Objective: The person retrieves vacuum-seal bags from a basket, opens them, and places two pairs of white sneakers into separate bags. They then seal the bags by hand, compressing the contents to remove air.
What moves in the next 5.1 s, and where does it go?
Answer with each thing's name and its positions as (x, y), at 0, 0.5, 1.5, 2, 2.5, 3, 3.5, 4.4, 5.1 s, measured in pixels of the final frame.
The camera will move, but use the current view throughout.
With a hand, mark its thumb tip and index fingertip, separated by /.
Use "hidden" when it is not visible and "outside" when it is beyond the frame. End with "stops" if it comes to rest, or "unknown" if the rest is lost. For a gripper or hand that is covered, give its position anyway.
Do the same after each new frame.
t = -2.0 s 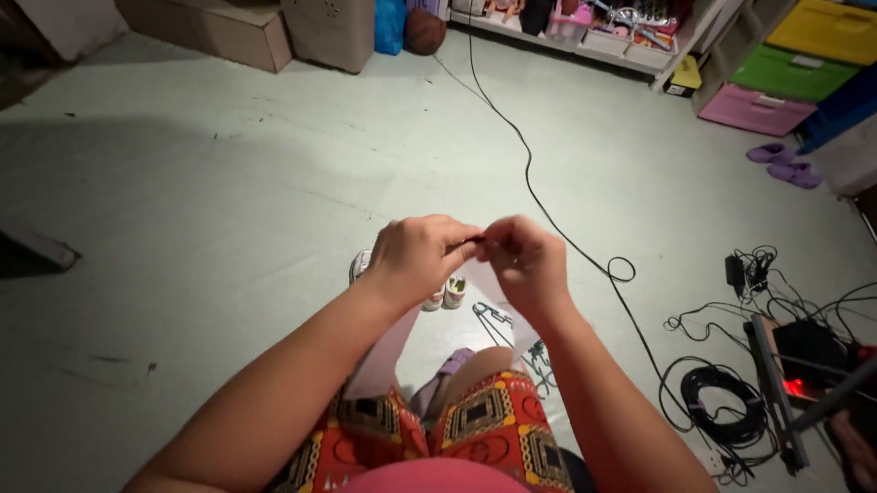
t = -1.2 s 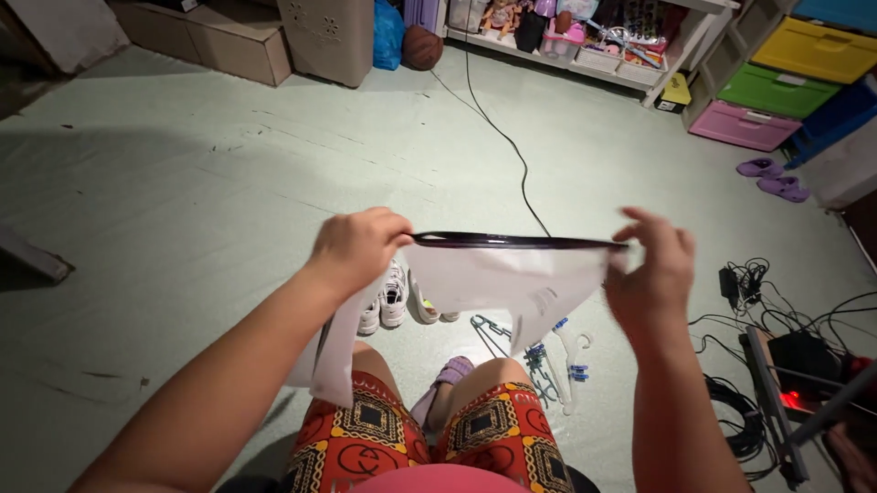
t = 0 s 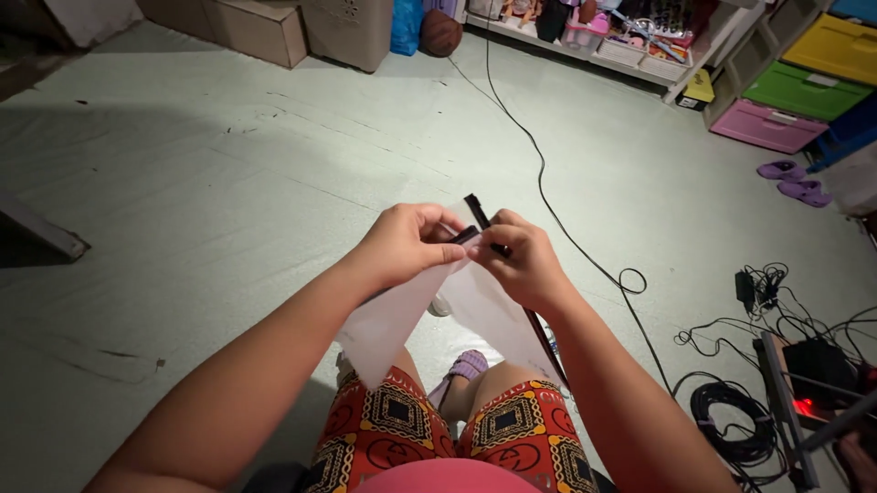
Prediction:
frosted zip bag with black zipper: (496, 312) (466, 341) (435, 241) (450, 225) (403, 204) (411, 244) (453, 309) (511, 279) (533, 255)
frosted zip bag with black zipper: (391, 318) (360, 334) (241, 258) (228, 273) (290, 239) (376, 272) (388, 305) (436, 289) (426, 245)
left hand: (461, 252)/(466, 234) (429, 245)/(428, 242) (267, 329)/(256, 335) (262, 338)/(239, 344) (334, 281)/(331, 275) (399, 221)/(386, 213) (432, 239)/(428, 232) (454, 242)/(450, 234) (346, 243)/(344, 239)
right hand: (469, 254)/(479, 248) (447, 291)/(441, 279) (461, 229)/(456, 225) (473, 217)/(475, 215) (423, 217)/(413, 205) (405, 224)/(406, 213) (441, 241)/(447, 238) (509, 201)/(513, 205) (565, 180)/(563, 183)

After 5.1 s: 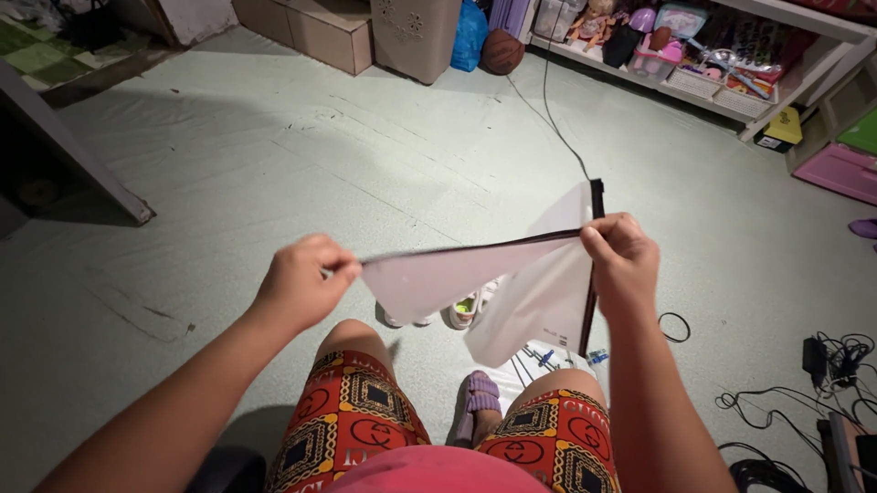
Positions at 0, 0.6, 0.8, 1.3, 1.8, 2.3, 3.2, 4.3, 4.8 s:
frosted zip bag with black zipper: (541, 304) (457, 352) (468, 364) (485, 381) (472, 365) (517, 317) (524, 281) (459, 419) (459, 419)
frosted zip bag with black zipper: (438, 278) (430, 280) (419, 283) (434, 309) (429, 326) (391, 256) (448, 272) (374, 248) (374, 223)
pair of white running sneakers with blue trim: (401, 318) (401, 318) (401, 318) (401, 318) (401, 318) (401, 318) (401, 318) (401, 318) (437, 280)
left hand: (355, 266)/(354, 263) (428, 279)/(431, 269) (426, 281)/(430, 276) (402, 270)/(407, 266) (429, 266)/(431, 260) (360, 186)/(361, 182) (428, 252)/(430, 238) (337, 246)/(350, 228) (361, 227)/(367, 213)
right hand: (583, 232)/(582, 235) (432, 287)/(437, 265) (430, 289)/(435, 271) (456, 313)/(448, 304) (437, 279)/(440, 264) (492, 251)/(491, 246) (526, 232)/(523, 228) (444, 371)/(447, 363) (417, 324)/(428, 309)

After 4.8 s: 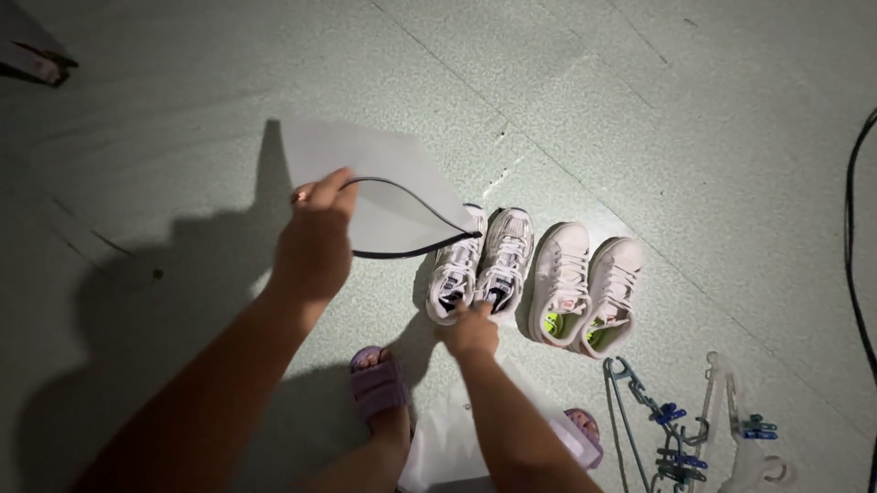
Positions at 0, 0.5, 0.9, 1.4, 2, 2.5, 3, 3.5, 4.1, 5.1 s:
frosted zip bag with black zipper: (377, 189) (372, 219) (362, 250) (202, 403) outside outside outside outside outside (60, 455)
pair of white running sneakers with blue trim: (482, 266) (529, 340) outside outside outside outside outside outside outside outside
left hand: (337, 212)/(353, 182) (318, 226)/(343, 189) (285, 229)/(334, 184) outside/(239, 430) outside outside (263, 432)/(275, 405) outside outside (277, 401)/(285, 374)
right hand: (433, 334)/(456, 307) (561, 383)/(580, 347) outside outside outside outside outside outside outside outside

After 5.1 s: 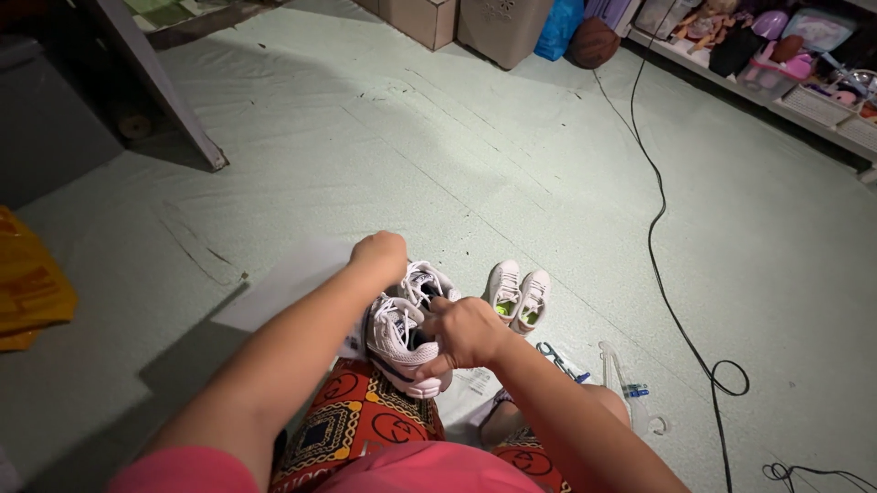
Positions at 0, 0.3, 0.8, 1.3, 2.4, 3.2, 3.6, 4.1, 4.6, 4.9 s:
frosted zip bag with black zipper: (299, 285) (298, 281) (346, 259) (364, 273) (375, 255) (377, 247) (388, 237) (380, 242) (392, 240) (393, 237)
pair of white running sneakers with blue trim: (408, 329) (409, 330) (402, 354) (396, 331) (401, 315) (415, 290) (419, 286) (414, 291) (434, 289) (432, 289)
left hand: (394, 264)/(393, 259) (399, 260)/(398, 253) (440, 277)/(440, 276) (366, 345)/(359, 321) (361, 314)/(353, 296) (389, 330)/(376, 303) (392, 322)/(387, 309) (395, 333)/(389, 319) (396, 320)/(398, 306) (404, 323)/(401, 305)
right hand: (422, 385)/(428, 331) (423, 389)/(431, 337) (422, 388)/(436, 344) (416, 385)/(426, 335) (415, 348)/(430, 327) (436, 290)/(438, 293) (441, 285)/(442, 293) (435, 299)/(436, 302) (469, 274)/(457, 294) (466, 277)/(457, 296)

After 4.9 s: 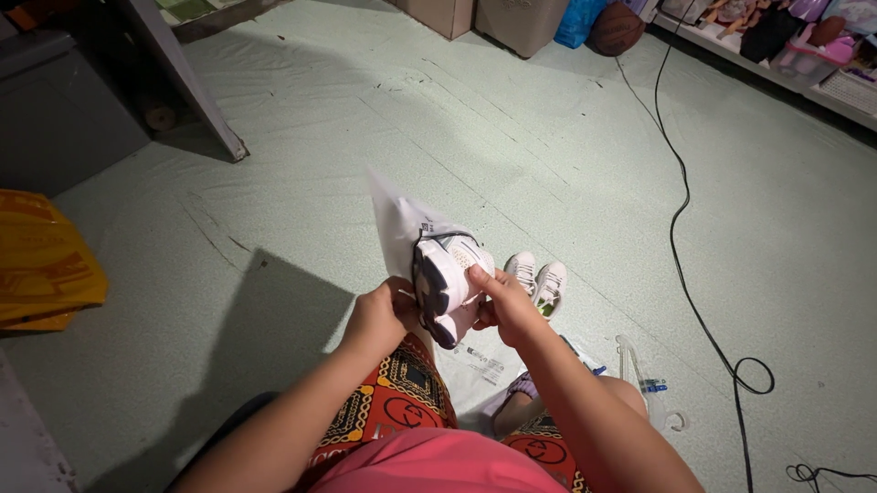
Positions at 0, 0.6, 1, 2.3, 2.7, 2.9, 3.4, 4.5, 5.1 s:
frosted zip bag with black zipper: (403, 227) (405, 253) (411, 254) (403, 244) (410, 263) (404, 268) (396, 275) (394, 268) (399, 290)
pair of white running sneakers with blue trim: (441, 279) (418, 284) (419, 295) (408, 286) (413, 302) (411, 305) (415, 307) (394, 286) (404, 306)
left hand: (413, 312)/(410, 295) (395, 336)/(388, 313) (383, 315)/(384, 301) (516, 314)/(522, 298) (384, 342)/(380, 318) (382, 341)/(379, 318) (380, 350)/(386, 339) (361, 352)/(352, 325) (372, 346)/(370, 328)
right hand: (475, 268)/(466, 287) (427, 320)/(450, 299) (417, 357)/(439, 312) (413, 363)/(417, 326) (417, 361)/(438, 321) (412, 356)/(436, 316) (410, 342)/(435, 307) (400, 349)/(408, 302) (399, 335)/(418, 306)

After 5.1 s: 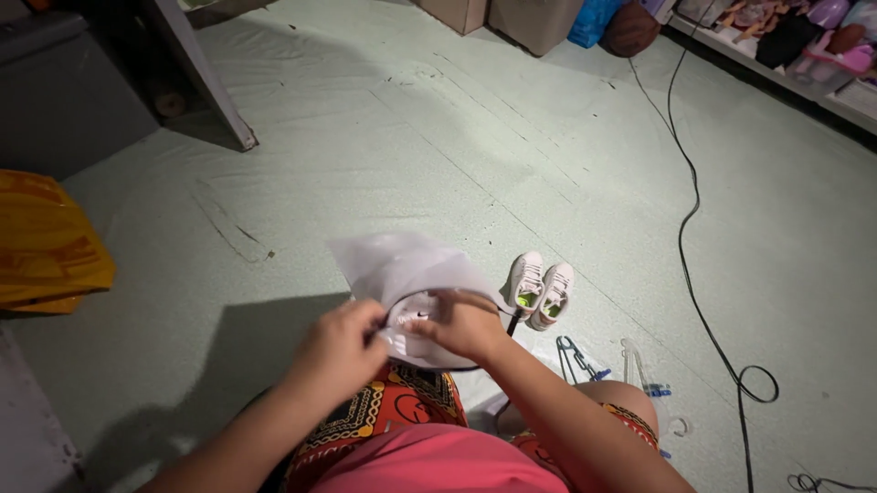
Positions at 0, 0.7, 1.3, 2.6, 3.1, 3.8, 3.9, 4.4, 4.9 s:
frosted zip bag with black zipper: (411, 285) (410, 303) (408, 307) (398, 287) (386, 291) (398, 286) (401, 286) (413, 272) (463, 240)
pair of white running sneakers with blue trim: (415, 301) (406, 296) (405, 296) (412, 277) (397, 279) (402, 283) (404, 284) (413, 275) (462, 252)
left hand: (384, 340)/(382, 322) (351, 376)/(347, 368) (340, 398)/(340, 398) (454, 366)/(461, 363) (427, 360)/(434, 352) (362, 326)/(367, 324) (346, 320)/(349, 316) (307, 248)/(314, 248) (413, 200)/(418, 197)
right hand: (410, 330)/(429, 302) (436, 383)/(437, 322) (498, 365)/(502, 350) (475, 363)/(483, 337) (449, 359)/(461, 335) (474, 345)/(470, 338) (479, 343)/(473, 336) (520, 295)/(512, 288) (532, 235)/(526, 229)

